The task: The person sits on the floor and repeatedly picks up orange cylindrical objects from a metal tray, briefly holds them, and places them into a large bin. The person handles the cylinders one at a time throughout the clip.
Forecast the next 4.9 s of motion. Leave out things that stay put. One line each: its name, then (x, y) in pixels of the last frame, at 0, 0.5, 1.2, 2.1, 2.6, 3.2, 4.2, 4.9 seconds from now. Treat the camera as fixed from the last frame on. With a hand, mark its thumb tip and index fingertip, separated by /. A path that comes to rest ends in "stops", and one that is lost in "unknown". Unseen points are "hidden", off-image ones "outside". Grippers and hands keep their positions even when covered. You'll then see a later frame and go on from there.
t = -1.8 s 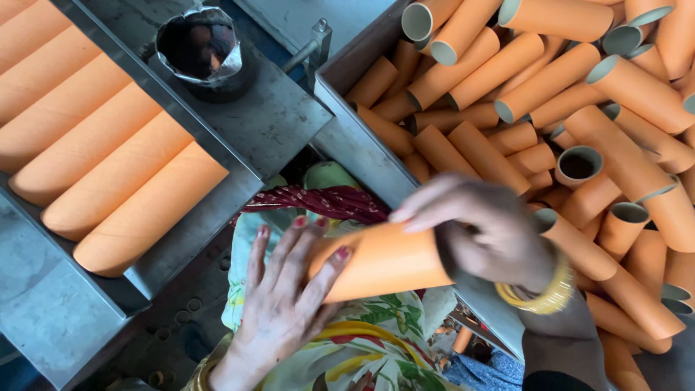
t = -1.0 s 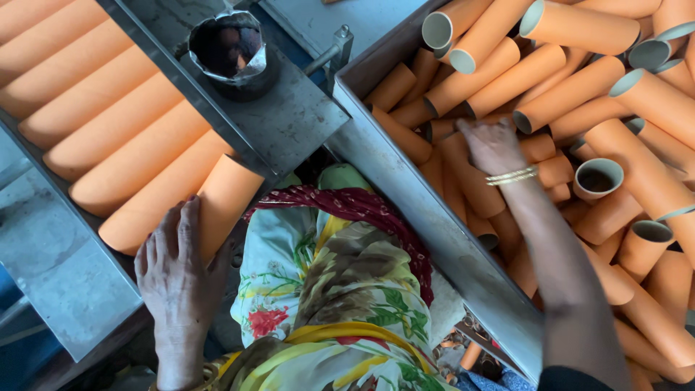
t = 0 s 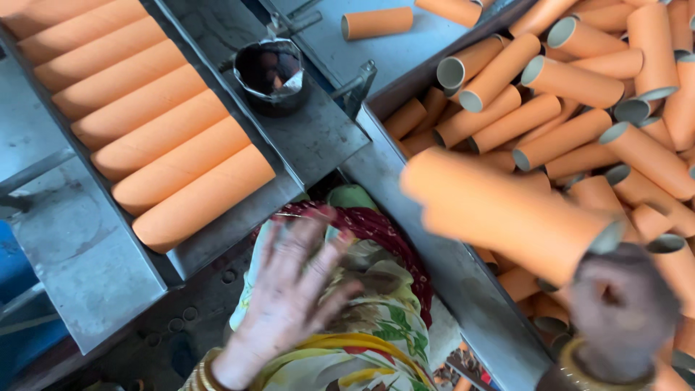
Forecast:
orange cardboard tube: (510, 212) (243, 238) (207, 175) stops
orange cardboard tube: (478, 237) (368, 261) (320, 272) (256, 200) (252, 184) stops
orange cardboard tube: hidden hidden hidden (625, 202) (474, 237) (330, 187) (294, 155) (294, 155)
orange cardboard tube: hidden hidden hidden hidden hidden hidden (525, 183) (294, 232)
left hand: (354, 286)/(343, 233) (268, 248)/(261, 192) (329, 297)/(337, 226) (284, 237)/(266, 187) (355, 303)/(362, 235) (260, 236)/(235, 189) (251, 235)/(231, 190) (278, 262)/(265, 206)
right hand: (574, 262)/(581, 266) (410, 253)/(406, 245) (443, 242)/(440, 218) (589, 215)/(643, 194) (382, 311)/(391, 245) (536, 189)/(558, 184) (533, 203)/(545, 199) (421, 264)/(412, 246)

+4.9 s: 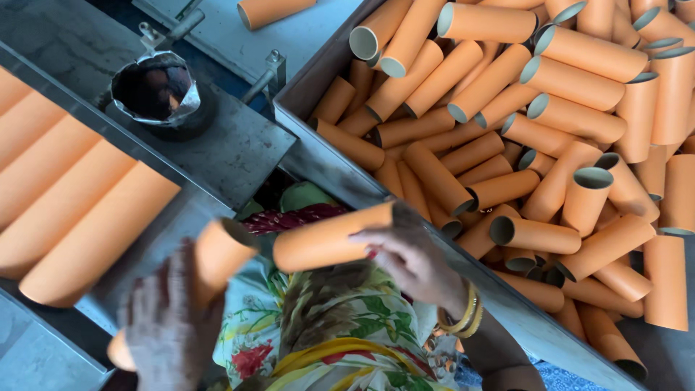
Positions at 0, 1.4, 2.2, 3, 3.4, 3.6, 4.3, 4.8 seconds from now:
orange cardboard tube: (201, 277) (123, 163) (123, 163) (123, 163) (123, 163) (123, 163) hidden hidden
orange cardboard tube: (331, 239) (168, 242) (166, 201) stops
orange cardboard tube: hidden (446, 136) (199, 252) (152, 241) stops
orange cardboard tube: hidden hidden (500, 179) (421, 201) (306, 258) (211, 261) (183, 247) (155, 261)
left hand: (225, 292)/(185, 243) (187, 268)/(145, 234) (211, 287)/(163, 246) (289, 294)/(257, 248) (285, 305)/(268, 245) (218, 298)/(166, 255) (187, 290)/(146, 258) (244, 298)/(219, 253)
right hand: (369, 251)/(355, 236) (456, 169)/(467, 128) (477, 192)/(462, 174) (481, 232)/(502, 232) (432, 225)/(437, 185) (492, 220)/(508, 177) (523, 223)/(512, 205) (561, 229)/(548, 214)

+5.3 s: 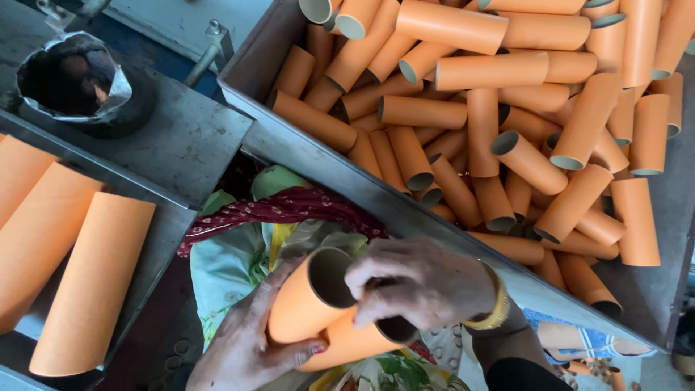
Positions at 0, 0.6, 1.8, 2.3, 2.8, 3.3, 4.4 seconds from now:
orange cardboard tube: (309, 295) (107, 260) (45, 233) stops
orange cardboard tube: (358, 339) (337, 239) (114, 272) (31, 269) stops
orange cardboard tube: (529, 162) (529, 162) (515, 135) (341, 227) (164, 261) (100, 261) outside
left hand: (324, 348)/(299, 260) (128, 297)/(70, 269) (139, 297)/(86, 281) (299, 305)/(259, 266) (172, 301)/(103, 276) (110, 311)/(44, 299) (237, 322)/(182, 267)
right hand: (368, 322)/(357, 320) (384, 225)/(371, 224) (496, 152)/(514, 115) (404, 296)/(397, 214) (437, 189)/(428, 179) (430, 191)/(419, 175) (360, 248)/(343, 246)

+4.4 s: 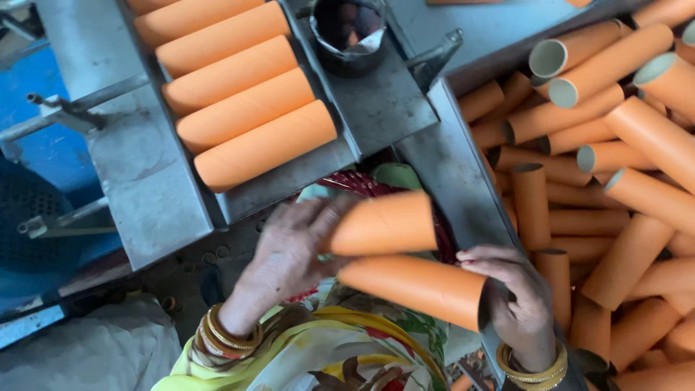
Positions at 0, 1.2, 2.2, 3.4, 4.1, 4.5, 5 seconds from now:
orange cardboard tube: (375, 225) (273, 70) (273, 70) (273, 70) (273, 70) (273, 70) hidden
orange cardboard tube: (413, 288) (319, 194) (232, 66) stops
orange cardboard tube: hidden (547, 198) (460, 253) (277, 152) (240, 97) stops
orange cardboard tube: hidden hidden hidden (594, 220) (407, 230) (300, 169) (260, 133)
orange cardboard tube: hidden hidden hidden hidden (659, 267) (623, 257) (675, 220)
left hand: (352, 262)/(350, 196) (323, 228)/(313, 167) (400, 287)/(409, 219) (304, 205)/(285, 157) (359, 258)/(380, 199) (294, 196)/(274, 154) (357, 238)/(358, 183)
right hand: (482, 277)/(477, 265) (556, 199)/(557, 173) (498, 310)/(505, 310) (621, 248)/(620, 221) (538, 228)/(536, 207) (612, 274)/(617, 256) (666, 255)/(693, 269)

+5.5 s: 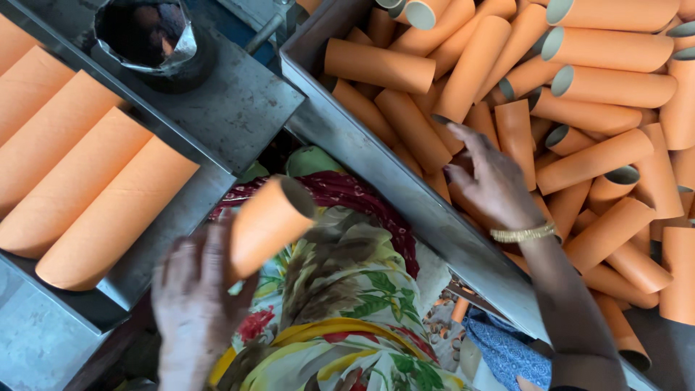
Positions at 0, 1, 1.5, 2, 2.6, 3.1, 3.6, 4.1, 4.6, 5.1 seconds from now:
orange cardboard tube: (266, 226) (90, 218) (69, 203) (69, 203) hidden hidden hidden hidden hidden hidden
orange cardboard tube: hidden (491, 102) (279, 174) (96, 208) (113, 161) (115, 177) (128, 166) (142, 155) (142, 155) hidden
orange cardboard tube: hidden (472, 132) (314, 227) (107, 248) (201, 186) (205, 204) (220, 190) (239, 172) stops
orange cardboard tube: hidden hidden hidden hidden hidden hidden (487, 111) (491, 82) (395, 174) (264, 241)
orange cardboard tube: hidden hidden hidden hidden hidden hidden (460, 148) (493, 126) (438, 229) (362, 279)
left hand: (253, 270)/(222, 214) (143, 250)/(69, 215) (152, 305)/(76, 264) (191, 266)/(135, 212) (152, 236)/(99, 203) (148, 236)/(96, 203) unknown
right hand: (452, 172)/(456, 126) (523, 119)/(520, 114) (387, 182)/(397, 177) (243, 181)/(218, 168) (482, 206)/(508, 165) (476, 199)/(516, 176) (491, 159)/(514, 143) (514, 120)/(509, 112) (429, 253)/(417, 259) (357, 273)/(351, 277)

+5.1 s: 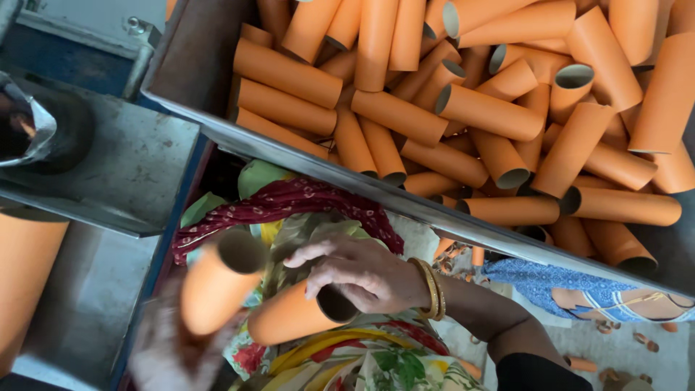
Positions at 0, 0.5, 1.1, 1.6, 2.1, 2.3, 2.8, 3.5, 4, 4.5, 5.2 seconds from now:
orange cardboard tube: (223, 280) (59, 284) (3, 260) (3, 260) (3, 260) (3, 260) (3, 260) (3, 260) hidden hidden hidden
orange cardboard tube: (299, 312) (293, 301) (194, 277) (64, 274) (39, 303) (39, 303) (39, 303) (39, 303) (39, 303) hidden hidden
orange cardboard tube: (489, 112) (489, 112) (489, 112) (481, 78) (300, 322) (218, 254) (64, 291) (22, 307) stops
orange cardboard tube: hidden hidden hidden hidden hidden hidden hidden (396, 106) (136, 281) (18, 309) (18, 309)
orange cardboard tube: (399, 117) (399, 117) (399, 117) (399, 117) (399, 117) (399, 117) (402, 106) (343, 182) (296, 233) (249, 270) (83, 285)
left hand: (222, 319)/(187, 274) (119, 320)/(43, 303) (218, 306)/(151, 265) (110, 310)/(39, 300) (314, 311)/(260, 260) (232, 298)/(169, 259) (98, 331)/(28, 326) (272, 293)/(235, 281) (166, 304)/(97, 288) (250, 329)/(181, 281) (133, 306)/(46, 305)
right hand: (326, 282)/(315, 291) (316, 289)/(304, 293) (416, 139)/(412, 110) (483, 107)/(501, 50) (330, 322)/(314, 256) (404, 140)/(392, 97) (455, 116)/(437, 82) (452, 179)/(452, 166) (340, 246)/(327, 241) (315, 286)/(298, 297) (504, 166)/(514, 128)

